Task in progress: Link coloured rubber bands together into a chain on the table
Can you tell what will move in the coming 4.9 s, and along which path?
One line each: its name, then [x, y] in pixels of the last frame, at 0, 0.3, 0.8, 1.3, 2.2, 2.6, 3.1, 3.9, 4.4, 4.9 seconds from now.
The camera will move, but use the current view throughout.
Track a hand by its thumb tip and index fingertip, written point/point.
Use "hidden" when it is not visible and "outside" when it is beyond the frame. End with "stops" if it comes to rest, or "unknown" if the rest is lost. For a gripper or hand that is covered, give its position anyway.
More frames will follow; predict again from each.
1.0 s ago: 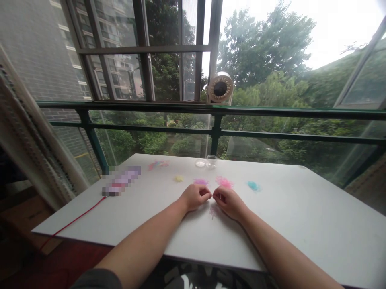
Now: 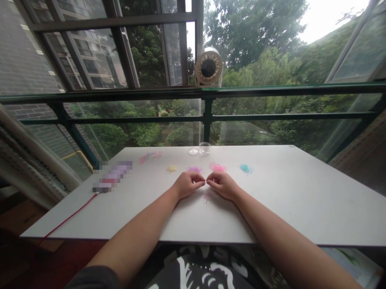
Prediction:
left hand: [204, 183]/[204, 183] [203, 181]/[203, 182] [192, 169]/[193, 169] [193, 169]/[194, 168] [206, 185]/[208, 185] [205, 187]/[206, 184] [206, 185]/[208, 183] [206, 183]/[207, 183] [203, 182]/[204, 181] [203, 181]/[204, 182]
right hand: [208, 183]/[208, 183] [208, 181]/[208, 183] [213, 185]/[209, 187] [214, 192]/[207, 192] [213, 183]/[211, 185] stops

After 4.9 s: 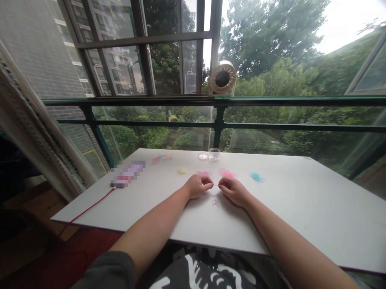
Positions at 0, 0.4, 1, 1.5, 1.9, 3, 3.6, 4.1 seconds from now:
left hand: [213, 185]/[213, 186] [213, 185]/[213, 186] [206, 180]/[206, 181] [202, 177]/[203, 178] [201, 177]/[202, 178] [214, 189]/[214, 189] stops

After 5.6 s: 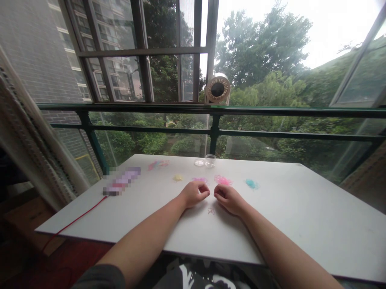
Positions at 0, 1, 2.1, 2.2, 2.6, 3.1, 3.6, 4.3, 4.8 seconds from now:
left hand: [208, 194]/[209, 194] [199, 187]/[200, 187] [206, 210]/[207, 204] [205, 207]/[206, 204] [204, 202]/[202, 202] [208, 200]/[205, 202] [207, 198]/[207, 200] [210, 203]/[209, 203] [209, 198]/[208, 198]

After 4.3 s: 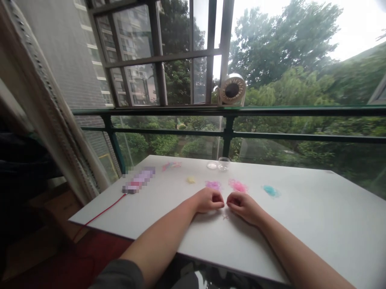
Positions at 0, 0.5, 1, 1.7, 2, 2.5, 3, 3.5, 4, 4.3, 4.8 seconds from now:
pale purple rubber band chain: [225, 213] [226, 211] [226, 213] [225, 214] [225, 212] [225, 212] [226, 213] [223, 212] [225, 212] [226, 210] [227, 203]
left hand: [224, 207]/[223, 206] [223, 202]/[221, 201] [224, 205]/[222, 204] [214, 190]/[215, 190] [211, 187]/[212, 187] [212, 188]/[213, 187] [219, 197]/[220, 196] [221, 207]/[221, 205] [223, 211]/[223, 209] [223, 210]/[224, 208] [225, 204]/[226, 201]
right hand: [230, 205]/[229, 207] [231, 203]/[232, 206] [228, 203]/[228, 206] [230, 202]/[230, 204] [230, 202]/[230, 204] [230, 203]/[229, 204] [232, 214]/[223, 208] [230, 211]/[227, 211] [231, 206]/[229, 207] [231, 204]/[229, 205] [230, 202]/[229, 202]

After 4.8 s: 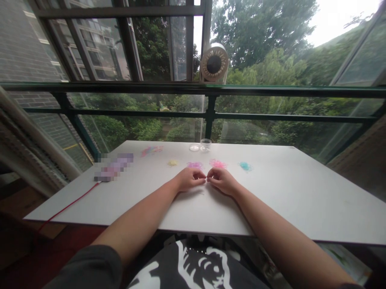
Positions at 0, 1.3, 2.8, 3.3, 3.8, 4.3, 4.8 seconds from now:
left hand: [205, 182]/[206, 180] [203, 181]/[202, 182] [200, 179]/[198, 180] [193, 171]/[192, 173] [193, 167]/[194, 167] [182, 159]/[185, 158] [207, 186]/[209, 179]
right hand: [209, 180]/[209, 180] [207, 178]/[207, 180] [207, 178]/[207, 180] [212, 173]/[211, 175] [207, 189]/[206, 185] [209, 185]/[207, 185] [209, 180]/[207, 182]

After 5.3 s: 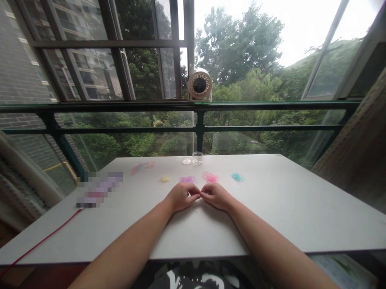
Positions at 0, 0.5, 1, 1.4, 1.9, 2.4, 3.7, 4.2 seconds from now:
left hand: [200, 197]/[201, 195] [198, 194]/[198, 193] [198, 194]/[197, 193] [197, 194]/[197, 194] [200, 196]/[198, 195] [195, 191]/[196, 193] [192, 187]/[194, 188] [186, 178]/[187, 177]
right hand: [202, 195]/[202, 198] [210, 192]/[201, 192] [204, 193]/[201, 195] stops

